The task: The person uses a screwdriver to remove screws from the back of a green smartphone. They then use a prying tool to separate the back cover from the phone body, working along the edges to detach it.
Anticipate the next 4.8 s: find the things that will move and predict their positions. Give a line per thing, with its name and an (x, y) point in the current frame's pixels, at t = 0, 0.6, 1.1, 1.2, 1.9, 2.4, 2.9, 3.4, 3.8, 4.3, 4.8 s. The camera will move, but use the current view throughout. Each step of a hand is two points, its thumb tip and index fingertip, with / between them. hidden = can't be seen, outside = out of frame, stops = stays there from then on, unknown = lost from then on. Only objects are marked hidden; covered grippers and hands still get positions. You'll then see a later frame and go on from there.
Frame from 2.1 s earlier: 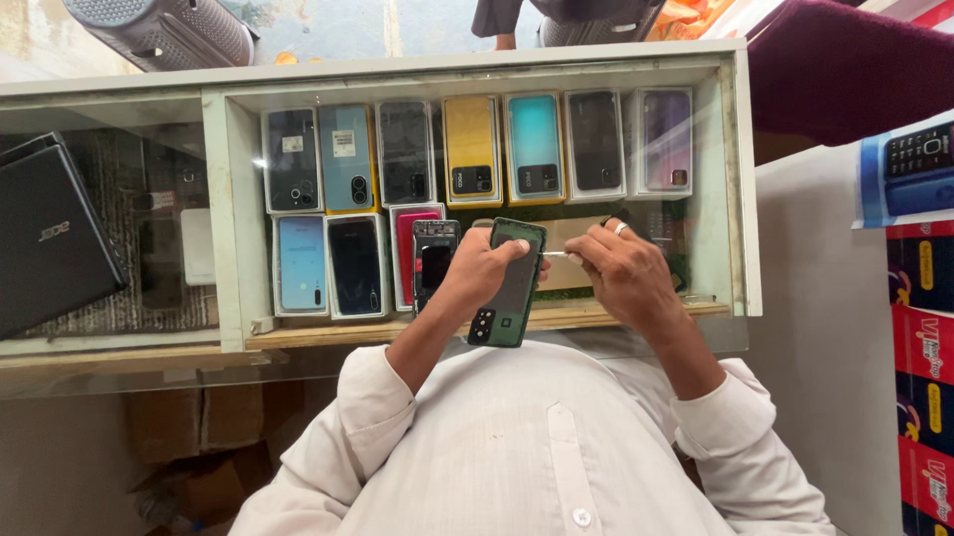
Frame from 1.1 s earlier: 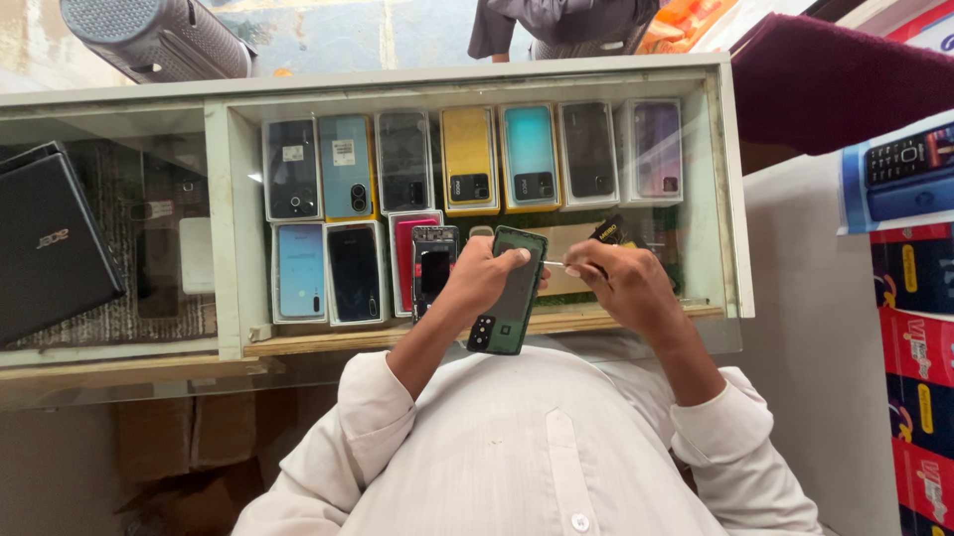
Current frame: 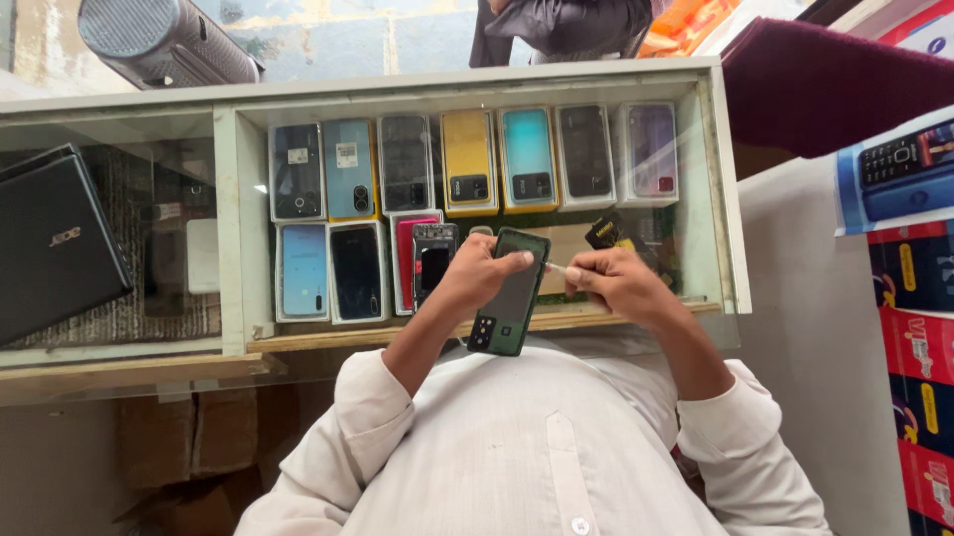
left hand: (533, 256)/(541, 262) (532, 260)/(533, 253) (528, 254)/(524, 263) (528, 253)/(525, 263) (516, 245)/(527, 249) (518, 244)/(529, 250) (519, 241)/(534, 243) (518, 239)/(536, 241) (520, 239)/(536, 243) (513, 241)/(532, 241) (529, 245)/(526, 258)
right hand: (568, 271)/(573, 294) (553, 288)/(560, 265) (556, 269)/(566, 268) (556, 270)/(566, 269) (559, 267)/(565, 263) (560, 263)/(570, 258) (560, 269)/(564, 258) (563, 255)/(560, 249) (562, 266)/(557, 252) (559, 263)/(553, 259) (553, 273)/(560, 257)

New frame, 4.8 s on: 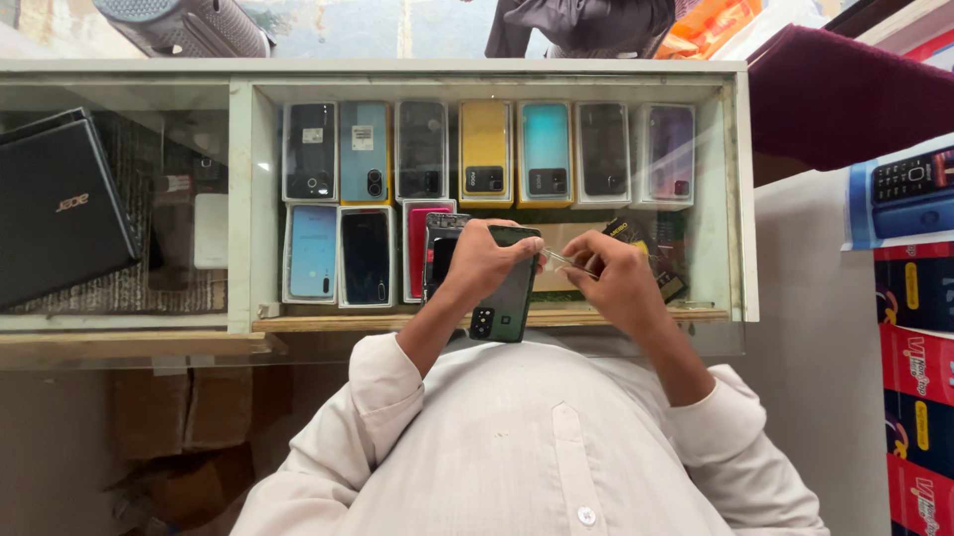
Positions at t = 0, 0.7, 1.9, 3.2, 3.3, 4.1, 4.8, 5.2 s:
left hand: (542, 241)/(538, 254) (536, 244)/(545, 241) (545, 241)/(542, 252) (534, 249)/(552, 235) stops
right hand: (564, 271)/(571, 255) (575, 257)/(575, 267) (576, 250)/(582, 249) (581, 260)/(582, 258) (578, 257)/(574, 267) (582, 257)/(582, 261) (575, 253)/(582, 248) (575, 257)/(576, 258)

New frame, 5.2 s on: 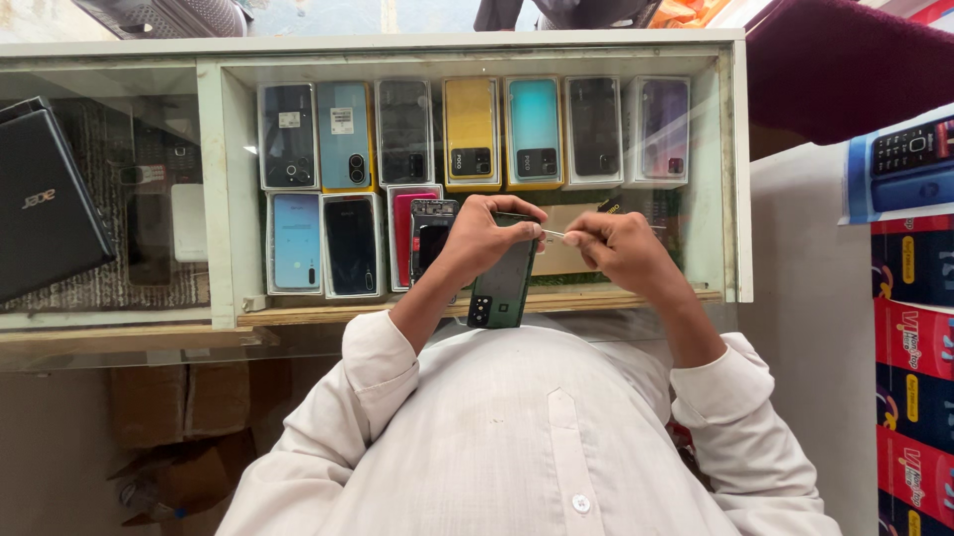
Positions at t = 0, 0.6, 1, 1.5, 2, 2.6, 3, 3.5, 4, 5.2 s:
green phone back cover: (502, 272) (502, 271) (503, 270) (500, 271) (502, 271) (503, 275) (511, 279) (514, 272) (522, 263) (528, 264)
thin metal prying tool: (566, 237) (568, 234) (570, 230) (573, 235) (571, 228) (598, 284) (560, 263) (542, 241) hidden (556, 243)
left hand: (538, 230)/(544, 221) (537, 234)/(545, 222) (537, 229)/(545, 222) (538, 222)/(542, 222) (519, 219)/(543, 216) (500, 214)/(525, 199) (507, 212)/(529, 198) (524, 215)/(532, 187) (537, 206)/(539, 184) (540, 217)/(546, 183)
right hand: (566, 240)/(568, 240) (568, 236)/(569, 238) (569, 234)/(575, 227) (564, 246)/(572, 230) (573, 229)/(576, 224) (588, 246)/(579, 249) (559, 260)/(553, 243) (541, 251)/(537, 213) (549, 240)/(547, 208) (553, 242)/(546, 226)

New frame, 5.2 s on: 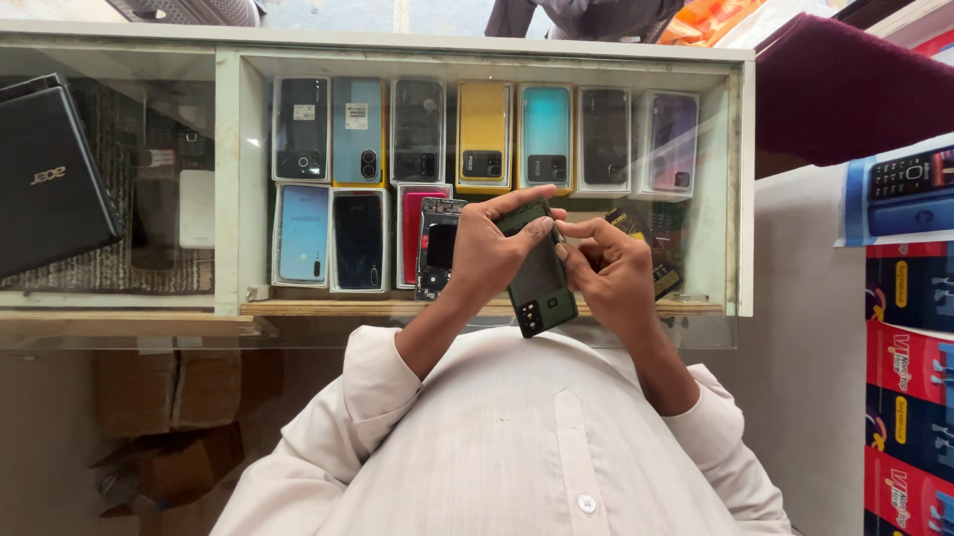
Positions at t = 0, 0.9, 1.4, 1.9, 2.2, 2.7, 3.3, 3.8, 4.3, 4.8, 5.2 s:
thin metal prying tool: (563, 249) (564, 241) (574, 247) (571, 246) (569, 246) hidden hidden (571, 235) (574, 246) (583, 244) (594, 246)
left hand: (550, 222)/(557, 189) (554, 213)/(559, 193) (550, 217)/(567, 190) (535, 220)/(560, 192) (536, 222)/(559, 194) (560, 214)/(563, 193) (558, 201)/(563, 181) (559, 205)/(568, 189) (550, 218)/(563, 202) (545, 224)/(568, 213) (545, 225)/(568, 217)
right hand: (560, 247)/(554, 231) (562, 247)/(569, 233) (574, 245)/(575, 241) (580, 250)/(577, 229) (568, 251)/(566, 227) (569, 243)/(570, 230) (564, 233)/(570, 217) (569, 238)/(575, 223) (569, 254)/(575, 233) (584, 249)/(586, 246) (584, 246)/(589, 240)

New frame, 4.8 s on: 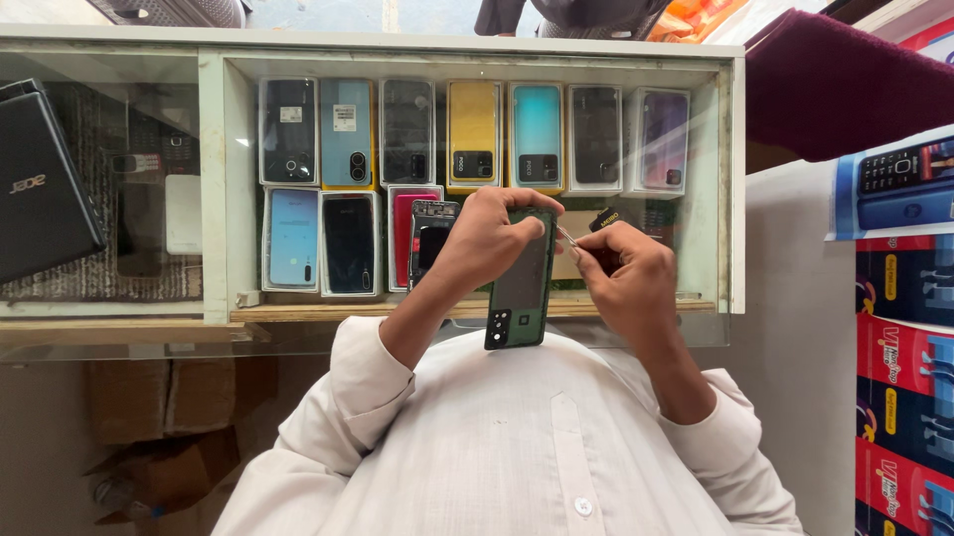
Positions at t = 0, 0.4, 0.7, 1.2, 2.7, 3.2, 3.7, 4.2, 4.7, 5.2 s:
thin metal prying tool: (575, 244) (585, 247) (592, 245) (591, 242) (591, 238) (589, 234) (589, 243) (585, 238) (584, 238) (611, 224)
left hand: (537, 225)/(559, 214) (537, 227)/(560, 217) (537, 225)/(560, 217) (542, 224)/(565, 216) (560, 225)/(547, 213) (559, 224)/(550, 211) (563, 230)/(560, 221) (556, 232)/(552, 221) (551, 230)/(547, 220) (565, 235)/(573, 228)
right hand: (576, 250)/(578, 247) (576, 247)/(581, 241) (586, 245)/(587, 238) (587, 242)/(593, 233) (590, 237)/(589, 224) (592, 236)/(590, 228) (587, 247)/(591, 242) (587, 238)/(591, 242) (584, 241)/(588, 234) (607, 222)/(616, 226)

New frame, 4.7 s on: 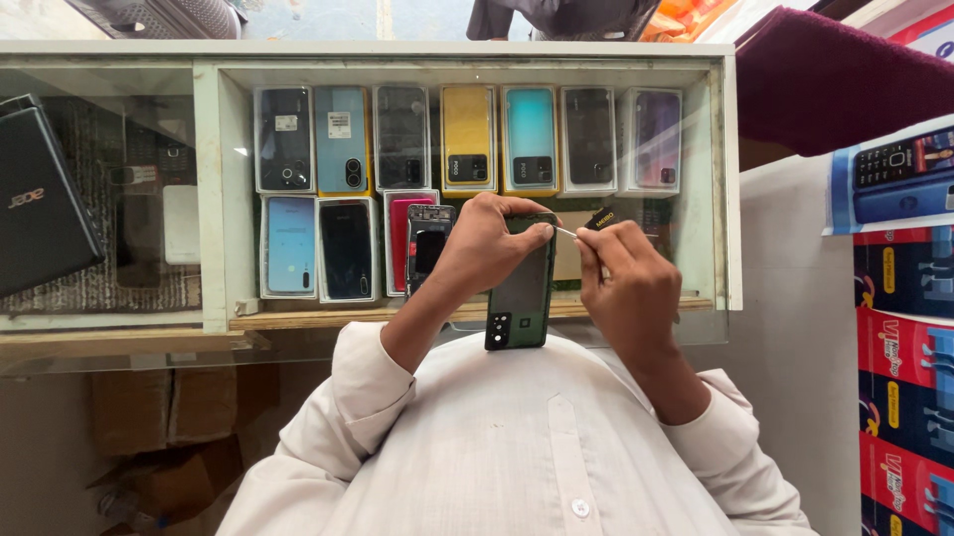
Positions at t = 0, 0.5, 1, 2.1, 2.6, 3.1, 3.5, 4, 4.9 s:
green phone back cover: (520, 281) (522, 283) (529, 279) (546, 282) (545, 280) (550, 278) (553, 285) (529, 288) (496, 288)
thin metal prying tool: (580, 238) (606, 223) (606, 247) (567, 240) (579, 239) (591, 237) (601, 270) (623, 284) (619, 291)
left hand: (547, 231)/(543, 221) (560, 235)/(569, 229) (530, 226)/(553, 215) (552, 222)/(556, 209) (550, 222)/(558, 207) (549, 222)/(560, 207) (544, 226)/(561, 214) (527, 228)/(545, 212) (498, 231)/(514, 213)
right hand: (580, 241)/(583, 234) (602, 221)/(611, 225) (602, 238)/(600, 234) (565, 243)/(568, 234) (565, 242)/(568, 230) (592, 232)/(595, 229) (598, 237)/(592, 233) (622, 248)/(615, 255) (623, 260)/(611, 264)

